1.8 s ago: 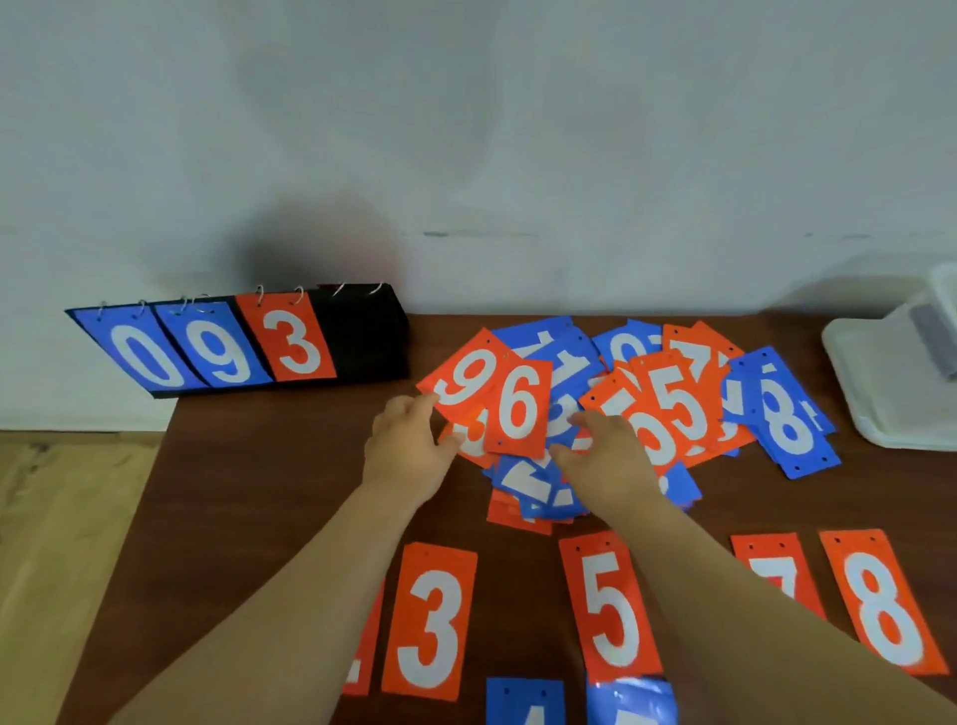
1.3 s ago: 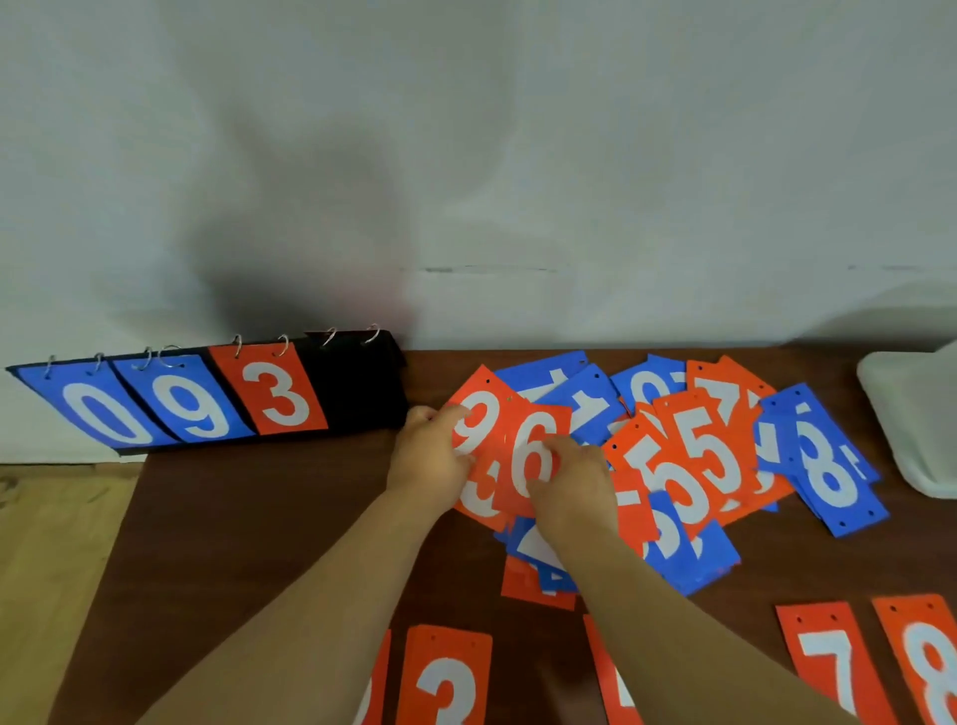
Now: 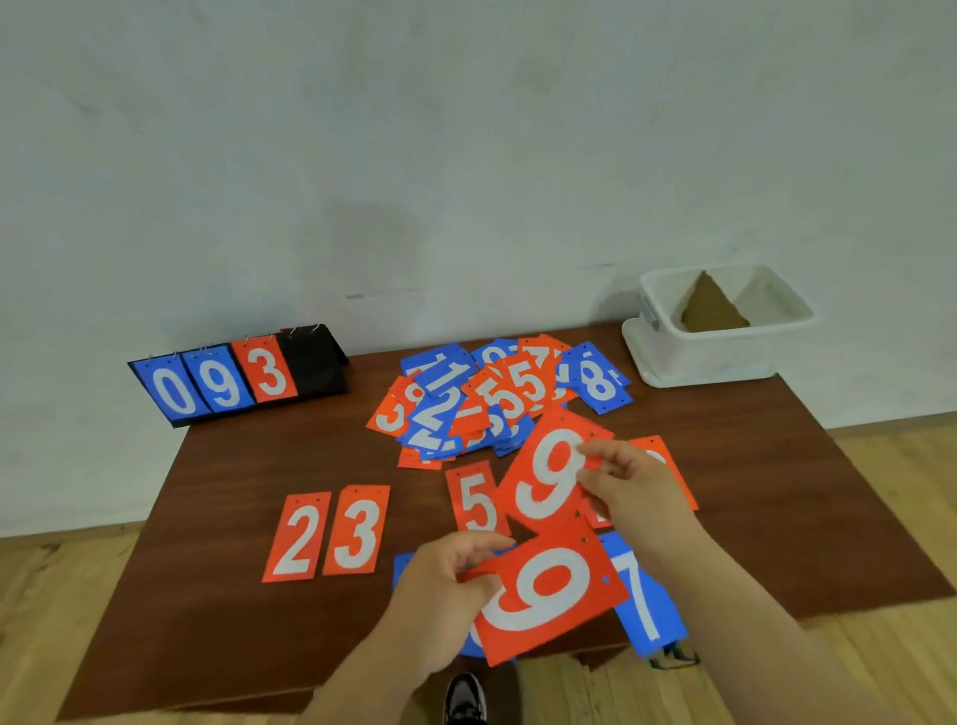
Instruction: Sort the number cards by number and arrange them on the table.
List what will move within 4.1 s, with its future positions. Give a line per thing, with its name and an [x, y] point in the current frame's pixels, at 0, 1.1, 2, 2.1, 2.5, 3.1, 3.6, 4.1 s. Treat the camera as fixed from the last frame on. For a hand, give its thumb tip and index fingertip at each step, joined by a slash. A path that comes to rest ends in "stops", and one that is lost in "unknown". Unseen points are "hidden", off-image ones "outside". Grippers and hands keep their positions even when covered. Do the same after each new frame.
red 9 card: [541, 589] [499, 531] hidden hidden hidden hidden hidden hidden
red 9 card: [553, 471] [535, 542] [709, 464] [706, 473] [714, 471] stops
left hand: [498, 573]/[512, 541] [485, 534]/[493, 519] [702, 475]/[710, 464] [705, 479]/[706, 466] [694, 465]/[684, 447] [460, 441]/[440, 426] [441, 417]/[418, 396] [439, 414]/[426, 392]
right hand: [583, 474]/[577, 451] [545, 544]/[542, 519] [727, 458]/[719, 429] [724, 470]/[714, 438] [715, 455]/[717, 420] [553, 425]/[554, 403] [502, 407]/[513, 389] [509, 399]/[511, 388]

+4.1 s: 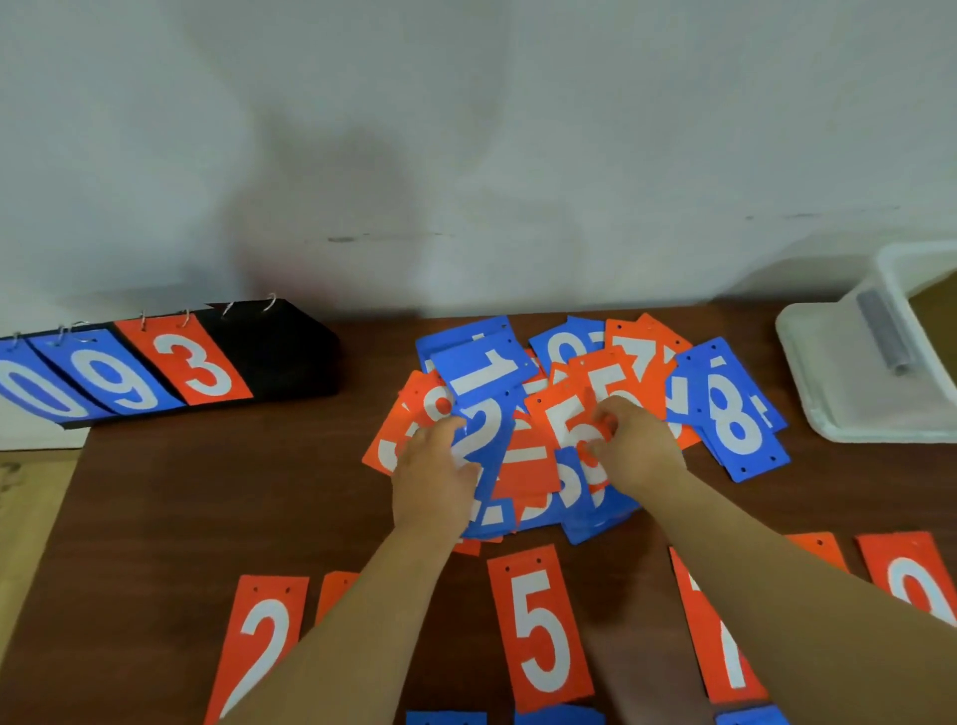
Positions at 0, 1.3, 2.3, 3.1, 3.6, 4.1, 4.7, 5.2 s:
blue 2 card: [478, 438] outside outside outside outside stops
red 5 card: [577, 429] outside [538, 638] stops
blue 2 card: [467, 471] [467, 471] [467, 471] [467, 471] [467, 471] [467, 471] [466, 466] [434, 491]
blue 8 card: [733, 414] [733, 414] [733, 414] [733, 414] [733, 414] [729, 406] [743, 435] [747, 434]
left hand: [478, 456]/[459, 415] outside outside outside [348, 631]/[327, 575] [489, 481]/[452, 434] [471, 473]/[444, 434] [410, 484]/[385, 458]
right hand: [591, 438]/[594, 416] outside [386, 719]/[391, 685] [341, 724]/[351, 682] [517, 614]/[531, 576] [697, 462]/[718, 442] [752, 455]/[770, 443] [776, 448]/[782, 441]

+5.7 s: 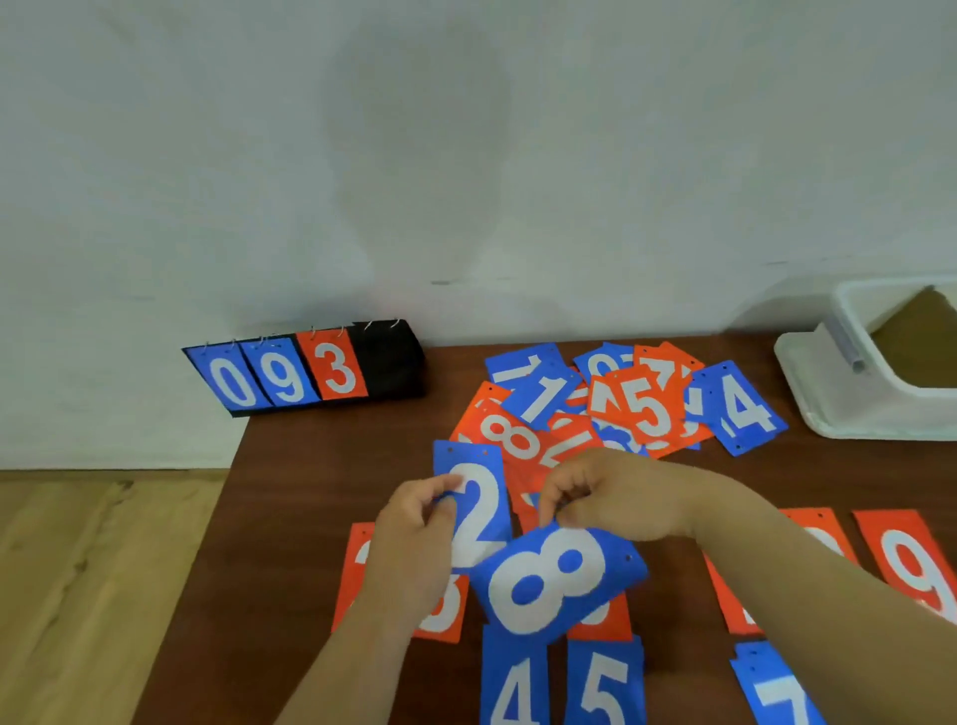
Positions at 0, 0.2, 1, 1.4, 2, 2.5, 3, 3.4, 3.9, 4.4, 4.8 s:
blue 2 card: [473, 502] [447, 516] [343, 587] [350, 705] [355, 717] stops
blue 8 card: [553, 577] [481, 589] [444, 615] [457, 680] [485, 713] outside outside [900, 721] stops
left hand: [448, 491]/[459, 470] [464, 583]/[451, 527] [320, 592]/[324, 574] [323, 712]/[340, 702] [449, 695]/[448, 660] outside/[813, 717] [865, 719]/[839, 688] [661, 603]/[621, 563] [488, 469]/[447, 447] [496, 429]/[467, 398] [453, 410]/[442, 392]
right hand: [560, 510]/[541, 520] [480, 521]/[469, 505] [471, 606]/[484, 586] [485, 661]/[475, 643] [507, 689]/[505, 671] outside [919, 716]/[908, 686] [851, 607]/[847, 590] [640, 468]/[639, 453] [526, 394]/[581, 374] [531, 406]/[574, 365]

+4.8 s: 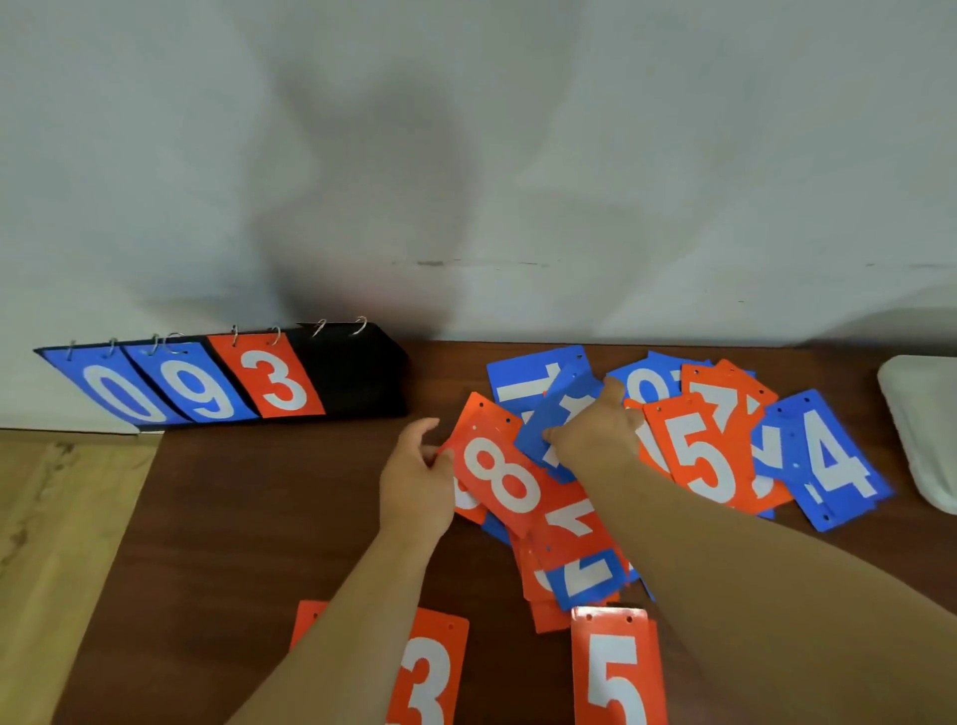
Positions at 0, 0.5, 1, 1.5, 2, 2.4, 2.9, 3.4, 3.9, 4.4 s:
red 3 card: [465, 493] [399, 453] [365, 703] outside [414, 685] [410, 666] stops
blue 1 card: [561, 423] [583, 409] [687, 659] outside outside outside outside outside outside outside
left hand: [444, 447]/[430, 417] [372, 437]/[354, 436] outside/[303, 715] outside [387, 705]/[393, 698] outside outside outside outside outside
right hand: [548, 436]/[608, 382] [594, 428]/[612, 366] [713, 673]/[726, 615] outside outside outside outside outside outside outside

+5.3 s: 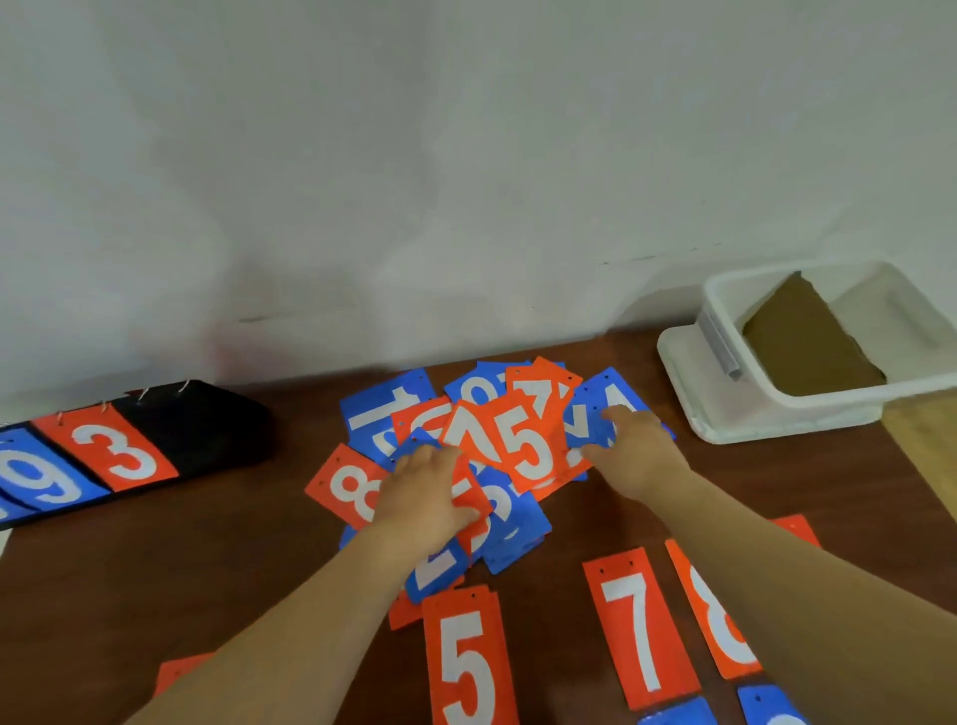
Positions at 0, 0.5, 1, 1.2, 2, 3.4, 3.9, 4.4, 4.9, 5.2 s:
red 1 card: [462, 490] [462, 498] [459, 489] [481, 421] [710, 569] outside outside outside outside outside
blue 7 card: [585, 420] [586, 416] [618, 409] [641, 388] [727, 666] outside outside outside stops
left hand: [481, 508]/[459, 443] [474, 505]/[463, 437] [474, 439]/[481, 417] [477, 379]/[485, 369] outside outside outside outside outside outside
right hand: [584, 451]/[607, 415] [587, 428]/[594, 400] [651, 405]/[648, 383] [675, 386]/[671, 362] [854, 644]/[838, 595] outside outside/[663, 695] outside outside outside

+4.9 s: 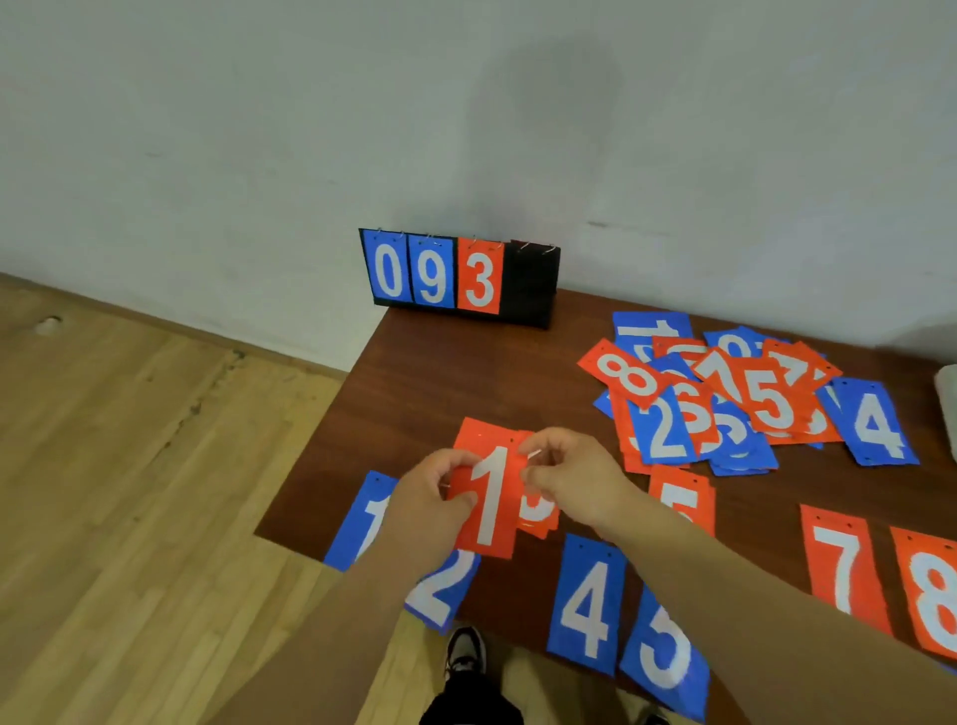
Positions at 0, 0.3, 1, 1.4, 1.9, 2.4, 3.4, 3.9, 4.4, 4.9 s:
red 1 card: [489, 487] [406, 441] stops
red 8 card: [624, 372] [624, 372] [624, 372] [624, 372] [624, 372] [624, 372] [629, 379] [641, 384] [644, 393] [648, 422]
blue 4 card: [872, 422] [872, 422] [872, 422] [872, 422] [872, 422] [872, 422] [861, 410] [744, 380] [693, 397] [770, 416]
left hand: [470, 494]/[478, 460] [378, 434]/[392, 409] [425, 428]/[422, 405] [561, 447]/[557, 403] [731, 520]/[700, 450] [713, 441]/[679, 383] [663, 408]/[640, 387] [656, 385]/[622, 345] [639, 357]/[629, 336] [629, 368]/[629, 354]
right hand: [528, 477]/[520, 458] [429, 430]/[419, 414] [476, 421]/[478, 403] [683, 482]/[710, 449] outside [949, 493]/outside [871, 421]/[879, 409] [762, 389]/[762, 377] [718, 404]/[710, 393] [802, 432]/[795, 414]

